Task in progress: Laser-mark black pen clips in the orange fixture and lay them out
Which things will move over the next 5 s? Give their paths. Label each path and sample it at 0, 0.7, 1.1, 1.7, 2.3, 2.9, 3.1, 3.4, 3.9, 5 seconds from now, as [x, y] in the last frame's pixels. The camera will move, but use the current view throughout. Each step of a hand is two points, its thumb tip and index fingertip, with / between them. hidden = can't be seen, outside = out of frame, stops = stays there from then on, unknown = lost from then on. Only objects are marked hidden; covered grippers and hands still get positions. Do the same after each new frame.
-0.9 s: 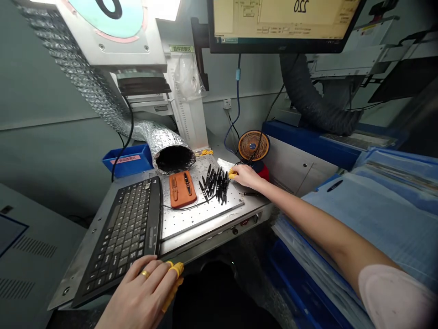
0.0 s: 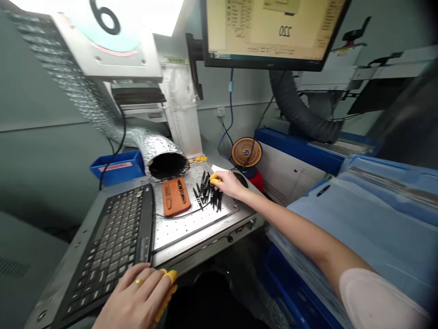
black pen clip: [181, 191] [181, 191] [181, 191] [181, 191] [181, 191] [176, 197] [167, 202] hidden hidden hidden
black pen clip: hidden [206, 187] [197, 185] [187, 187] [186, 187] [183, 194] [183, 196] [183, 197] [182, 196] [182, 187]
left hand: [159, 291]/[173, 284] [170, 237]/[168, 239] [168, 206]/[167, 208] [171, 196]/[171, 198] [175, 194]/[174, 196] [171, 190]/[170, 191] [164, 195]/[162, 197] [155, 199]/[153, 201] [127, 204]/[132, 201] [129, 207]/[139, 198]
right hand: [214, 182]/[211, 183] [208, 183]/[207, 184] [200, 186]/[199, 188] [192, 188]/[190, 190] [191, 187]/[190, 189] [186, 189]/[186, 190] [184, 190]/[184, 191] [183, 191]/[184, 192] [184, 190]/[182, 188] [214, 192]/[208, 192]

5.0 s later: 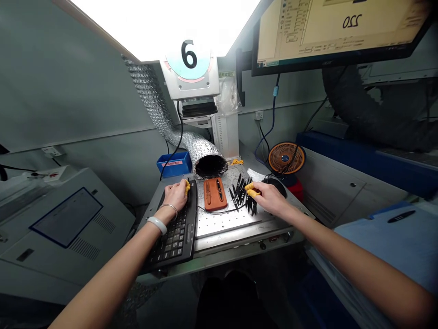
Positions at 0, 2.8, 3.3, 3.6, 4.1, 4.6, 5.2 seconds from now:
right hand: [252, 193]/[246, 192] [411, 208]/[413, 208] [412, 213]/[412, 213] [407, 212]/[408, 211] [352, 197]/[349, 196] [267, 193]/[266, 194] [262, 194]/[261, 196]

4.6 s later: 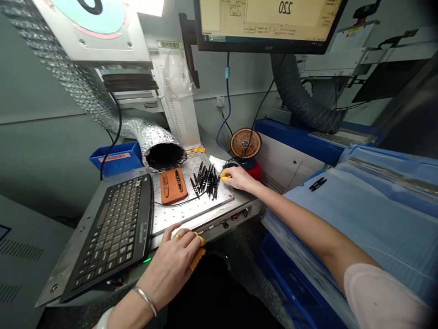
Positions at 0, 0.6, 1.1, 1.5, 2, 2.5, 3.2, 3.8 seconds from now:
black pen clip: hidden [214, 188] [206, 181] [190, 176] [184, 176] stops
left hand: [197, 247]/[199, 252] [188, 253]/[188, 259] [170, 219]/[169, 221] [162, 196]/[161, 199] [164, 188]/[163, 190] [166, 186]/[166, 188] [169, 185]/[167, 186] [174, 181]/[173, 181]
right hand: [225, 179]/[224, 180] [220, 182]/[219, 184] [212, 175]/[211, 176] [194, 176]/[193, 178] [189, 176]/[187, 177] stops

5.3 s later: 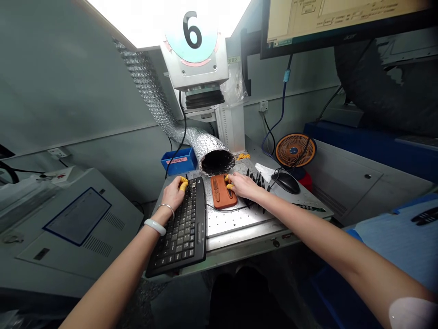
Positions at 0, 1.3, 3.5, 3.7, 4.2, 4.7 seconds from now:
black pen clip: hidden [261, 230] outside stops
left hand: [185, 184]/[186, 184] [256, 230]/[259, 235] [270, 254]/[274, 257] [266, 255]/[270, 261] [243, 261]/[244, 270] [227, 261]/[230, 268]
right hand: [230, 185]/[229, 183] [270, 203]/[266, 203] outside [369, 182]/[363, 180] [260, 177]/[257, 177] [251, 180]/[249, 180]

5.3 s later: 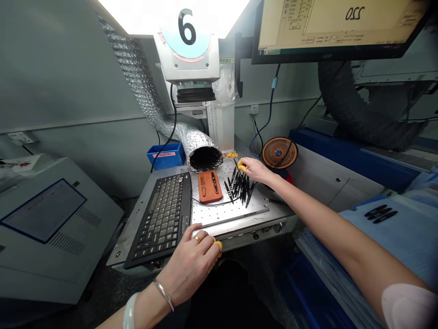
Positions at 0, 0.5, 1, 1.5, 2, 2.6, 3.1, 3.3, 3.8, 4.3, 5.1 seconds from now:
black pen clip: [215, 183] [215, 183] [215, 183] [215, 183] [215, 183] [215, 183] [215, 183] [215, 183] [215, 183] [203, 186] hidden
black pen clip: [237, 166] [236, 171] [227, 177] [225, 176] [226, 176] [226, 176] [227, 175] [227, 176] [222, 177] [214, 184] [214, 184]
left hand: [214, 250]/[215, 256] [214, 221]/[213, 223] [207, 195]/[206, 197] [205, 191]/[203, 193] [198, 191]/[197, 201] [199, 183]/[199, 183] [193, 185]/[199, 179] [196, 182]/[199, 180] [214, 178]/[211, 181] [200, 179]/[198, 181] [170, 181]/[174, 180]
right hand: [242, 167]/[240, 169] [240, 174]/[237, 175] [230, 177]/[228, 177] [227, 175]/[225, 176] [228, 175]/[226, 175] [228, 175]/[227, 175] [229, 174]/[228, 175] [229, 175]/[227, 175] [226, 177]/[223, 178] [217, 178]/[216, 179] [216, 181]/[215, 177]

